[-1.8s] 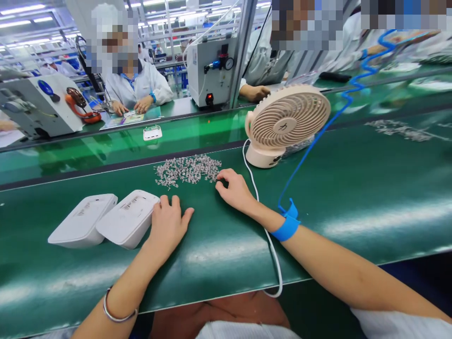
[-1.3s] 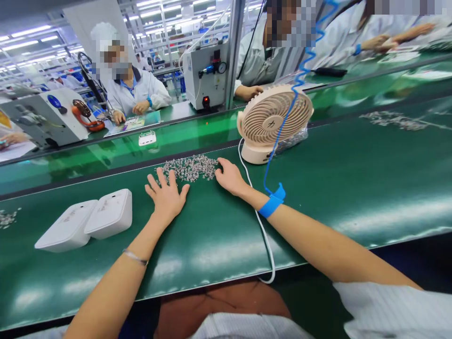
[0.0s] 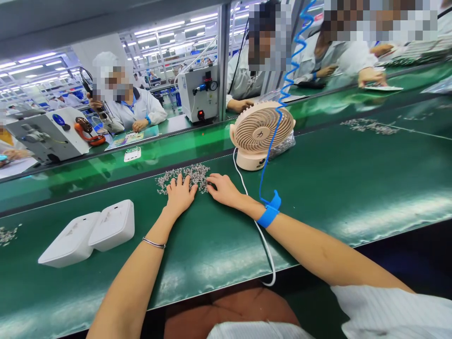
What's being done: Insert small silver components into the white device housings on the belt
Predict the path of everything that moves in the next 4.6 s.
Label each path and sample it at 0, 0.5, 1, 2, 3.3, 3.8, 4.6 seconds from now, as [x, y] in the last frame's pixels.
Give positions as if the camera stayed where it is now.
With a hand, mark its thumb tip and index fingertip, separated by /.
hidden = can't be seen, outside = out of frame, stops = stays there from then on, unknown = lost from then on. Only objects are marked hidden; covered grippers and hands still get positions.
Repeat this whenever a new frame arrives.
white device housing: hidden [372, 143] [372, 143] [310, 180] [204, 222] [197, 206] [190, 208]
left hand: [195, 185]/[189, 177] [194, 185]/[189, 177] [195, 185]/[190, 176] [187, 200]/[177, 188] [207, 220]/[195, 196] [223, 232]/[203, 203] [217, 225]/[202, 204]
right hand: [209, 184]/[206, 184] [234, 167]/[234, 172] [245, 160]/[247, 162] [315, 184]/[327, 166] [220, 178]/[217, 179] [216, 185]/[214, 189] [208, 198]/[208, 203]

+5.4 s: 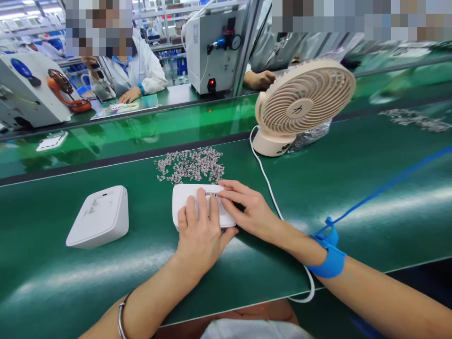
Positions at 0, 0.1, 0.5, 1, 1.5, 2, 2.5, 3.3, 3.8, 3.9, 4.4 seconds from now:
white device housing: [203, 206] [203, 206] [204, 206] [170, 213] [90, 215] [35, 221] stops
white device housing: hidden hidden hidden hidden hidden [390, 182] [337, 164] [208, 237] [210, 238] [211, 237] [214, 228]
left hand: [232, 221]/[213, 197] [233, 220]/[213, 197] [231, 222]/[211, 199] [196, 215]/[176, 198] [119, 198]/[109, 199] [160, 180]/[160, 178] [154, 178]/[155, 181] [195, 198]/[198, 184] [200, 204]/[202, 187] [201, 203]/[201, 183] [206, 213]/[196, 201]
right hand: [225, 198]/[214, 199] [224, 201]/[214, 201] [221, 194]/[215, 186] [219, 187]/[212, 182] [227, 184]/[219, 186] [235, 177]/[227, 181] [311, 153]/[348, 139] [224, 241]/[212, 197] [209, 199]/[207, 207] [211, 196]/[210, 204] [220, 191]/[216, 198]

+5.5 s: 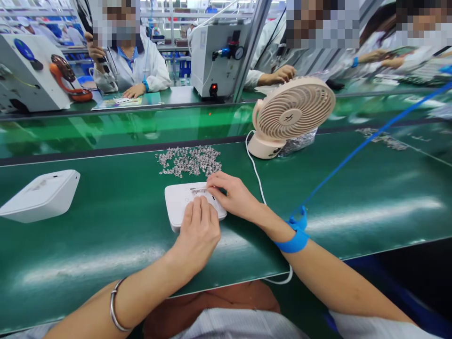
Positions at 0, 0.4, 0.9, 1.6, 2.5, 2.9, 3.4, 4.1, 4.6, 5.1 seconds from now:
white device housing: [194, 204] [194, 205] [193, 203] [190, 204] [189, 210] [189, 211] [187, 212] [184, 215] [176, 218] [178, 215]
left hand: [211, 218]/[209, 202] [211, 218]/[210, 198] [213, 219]/[209, 200] [213, 220]/[208, 201] [213, 220]/[206, 202] [213, 220]/[205, 201] [212, 222]/[204, 202] [212, 223]/[202, 204] stops
right hand: [211, 187]/[208, 193] [208, 187]/[205, 193] [215, 192]/[203, 193] [215, 192]/[203, 193] [204, 190]/[202, 196] [205, 188]/[202, 193] [204, 195]/[201, 198] [200, 194]/[197, 200] [195, 195]/[196, 203] [205, 199]/[193, 202]

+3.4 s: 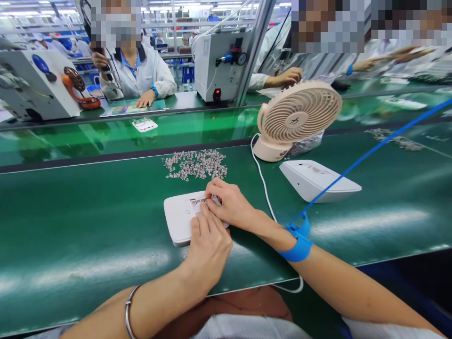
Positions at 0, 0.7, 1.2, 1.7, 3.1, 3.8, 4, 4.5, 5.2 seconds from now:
white device housing: [195, 216] [193, 218] [187, 221] [188, 218] [86, 178] [86, 178] [86, 178] [86, 178] hidden
white device housing: [318, 181] [318, 181] [318, 181] [318, 181] [312, 181] [219, 208] stops
left hand: [219, 225]/[211, 206] [219, 227]/[210, 207] [217, 228]/[206, 208] [216, 228]/[207, 209] [179, 182]/[181, 173] [190, 171]/[191, 175] [207, 180]/[204, 185] [210, 188]/[211, 183] [230, 234]/[230, 214]
right hand: [211, 198]/[208, 201] [207, 197]/[204, 203] [203, 198]/[204, 206] [212, 202]/[201, 206] [291, 175]/[313, 166] [211, 207]/[212, 189] [213, 193]/[212, 191] [233, 183]/[226, 190] [243, 185]/[238, 189]

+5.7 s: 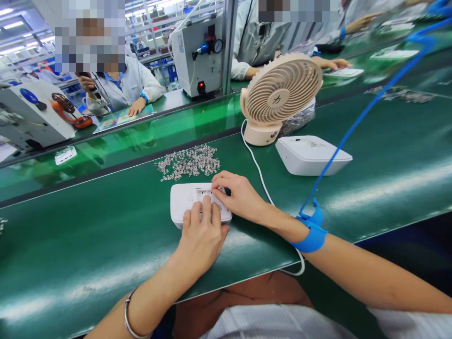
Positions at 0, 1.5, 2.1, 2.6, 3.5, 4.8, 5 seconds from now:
white device housing: [200, 204] [200, 206] [99, 218] [99, 218] [99, 218] hidden hidden
white device housing: [311, 155] [311, 155] [311, 156] [217, 226] [191, 223] [201, 195] [201, 195]
left hand: [222, 222]/[215, 203] [225, 220]/[217, 202] [151, 193]/[145, 189] [162, 180]/[165, 177] [188, 183]/[185, 185] [219, 219]/[210, 196] [217, 218]/[210, 197]
right hand: [216, 188]/[213, 194] [215, 192]/[211, 189] [293, 165]/[326, 149] [241, 237]/[231, 209] [195, 185]/[193, 194] [217, 179]/[212, 185] [218, 179]/[214, 186]

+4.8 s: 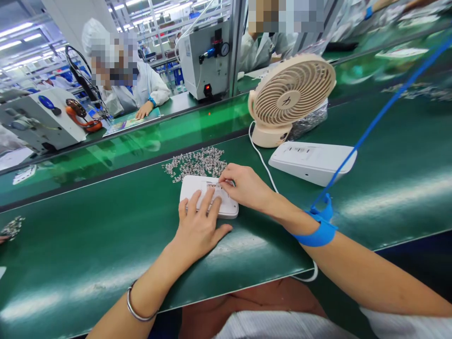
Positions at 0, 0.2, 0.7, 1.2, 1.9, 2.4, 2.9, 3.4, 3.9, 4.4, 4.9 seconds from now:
left hand: [227, 221]/[218, 198] [226, 221]/[218, 200] [226, 218]/[218, 200] [227, 218]/[218, 200] [236, 219]/[224, 196] [236, 217]/[224, 192] [234, 215]/[221, 193] [233, 216]/[222, 196] [234, 216]/[223, 197] stops

